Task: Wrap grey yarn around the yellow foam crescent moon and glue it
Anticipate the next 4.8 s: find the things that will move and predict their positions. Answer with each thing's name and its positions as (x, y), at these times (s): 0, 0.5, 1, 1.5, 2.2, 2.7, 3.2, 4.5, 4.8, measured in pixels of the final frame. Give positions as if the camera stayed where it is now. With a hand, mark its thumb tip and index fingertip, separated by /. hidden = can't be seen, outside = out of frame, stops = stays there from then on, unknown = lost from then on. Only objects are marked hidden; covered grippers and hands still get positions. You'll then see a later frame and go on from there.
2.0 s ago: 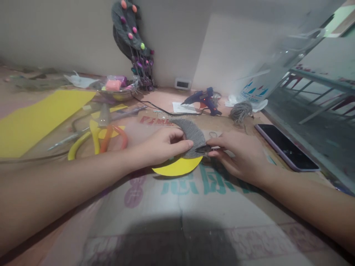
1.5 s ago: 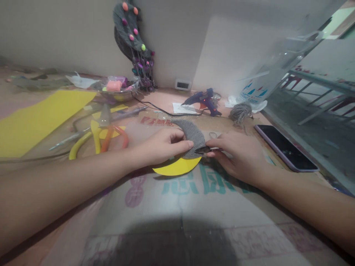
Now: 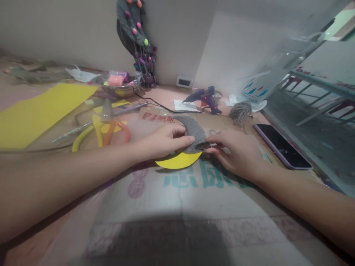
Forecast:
yellow foam crescent partly wrapped in grey yarn: (197, 141) (198, 142) (198, 140) (198, 139) (197, 140) (198, 139) (199, 136) (202, 129) (203, 130)
small dark thread snips: (207, 146) (209, 146) (209, 146) (208, 146) (207, 146) (208, 145) (216, 153) (225, 137) (226, 136)
right hand: (207, 148)/(206, 143) (208, 148)/(207, 144) (211, 148)/(208, 144) (209, 148)/(207, 143) (207, 149)/(207, 144) (208, 148)/(208, 143) (207, 165)/(214, 151) (209, 137)/(209, 145) (210, 136)/(209, 143)

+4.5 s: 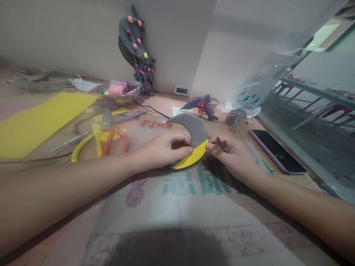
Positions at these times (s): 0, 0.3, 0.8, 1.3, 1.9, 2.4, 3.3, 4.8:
yellow foam crescent partly wrapped in grey yarn: (199, 136) (200, 138) (196, 141) (193, 141) (193, 143) (193, 143) (189, 133) (189, 137)
small dark thread snips: (221, 144) (222, 143) (218, 146) (206, 151) (203, 155) (207, 157) (221, 142) (208, 149)
left hand: (193, 150)/(187, 154) (195, 151)/(190, 155) (192, 143)/(183, 156) (192, 141)/(185, 154) (191, 143)/(186, 155) (192, 140)/(184, 154) (192, 133)/(194, 134) (193, 138)/(194, 137)
right hand: (206, 144)/(206, 151) (206, 143)/(206, 149) (202, 146)/(204, 155) (208, 156)/(202, 147) (204, 156)/(200, 151) (200, 166)/(203, 152) (223, 145)/(212, 139) (208, 152)/(202, 147)

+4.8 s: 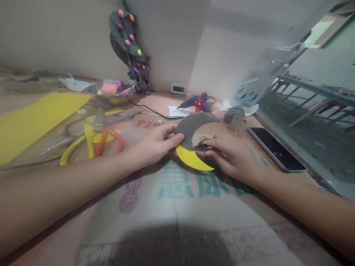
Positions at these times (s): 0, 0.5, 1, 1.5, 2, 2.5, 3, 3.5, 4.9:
yellow foam crescent partly wrapped in grey yarn: (186, 137) (187, 138) (186, 136) (187, 138) (188, 139) (191, 143) (187, 137) stops
small dark thread snips: (205, 149) (203, 150) (204, 148) (204, 150) (211, 153) (210, 152) (218, 147) (211, 148) (205, 150)
left hand: (189, 138)/(191, 137) (190, 137)/(190, 138) (188, 135)/(192, 134) (190, 136)/(188, 139) (190, 140)/(186, 143) (190, 142)/(188, 146) (189, 135)/(187, 139) (191, 135)/(191, 134) (191, 137)/(188, 140)
right hand: (206, 151)/(200, 147) (206, 152)/(199, 150) (207, 151)/(201, 149) (206, 153)/(200, 148) (198, 160)/(203, 154) (201, 152)/(199, 158) (216, 151)/(201, 132) (208, 151)/(199, 143) (204, 152)/(199, 149)

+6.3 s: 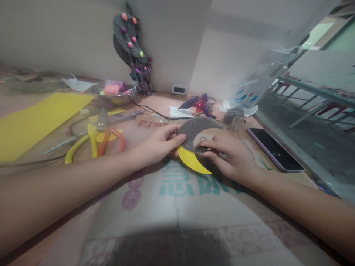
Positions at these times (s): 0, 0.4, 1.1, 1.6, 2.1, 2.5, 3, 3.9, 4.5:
small dark thread snips: (204, 149) (203, 149) (203, 150) (210, 156) (205, 163) (222, 149) (209, 153) (209, 144) (202, 147)
left hand: (192, 137)/(188, 140) (191, 138)/(187, 140) (190, 138)/(187, 141) (190, 138)/(187, 143) (191, 140)/(188, 145) (189, 138)/(186, 143) (191, 139)/(188, 143) (190, 135)/(193, 136) (191, 136)/(196, 135)
right hand: (204, 153)/(198, 148) (204, 152)/(198, 147) (204, 152)/(198, 149) (202, 155)/(198, 147) (205, 151)/(195, 154) (213, 146)/(210, 150) (196, 151)/(196, 154) (207, 147)/(199, 139) (203, 151)/(196, 145)

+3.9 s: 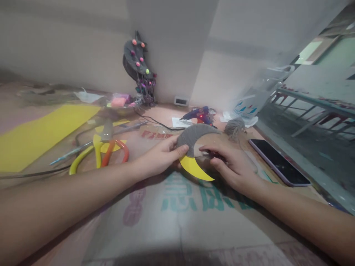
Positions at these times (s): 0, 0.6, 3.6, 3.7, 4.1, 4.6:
small dark thread snips: (211, 156) (204, 159) hidden hidden (218, 162) (204, 159)

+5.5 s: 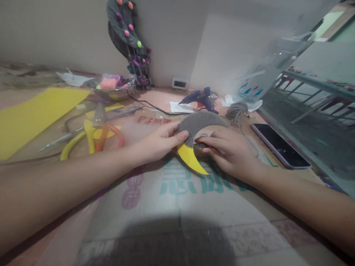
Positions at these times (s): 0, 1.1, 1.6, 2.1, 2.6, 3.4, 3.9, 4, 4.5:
right hand: (204, 149)/(195, 143) (203, 149)/(196, 141) (204, 146)/(198, 136) (204, 145)/(198, 138) (206, 148)/(198, 140) (205, 149)/(197, 143) stops

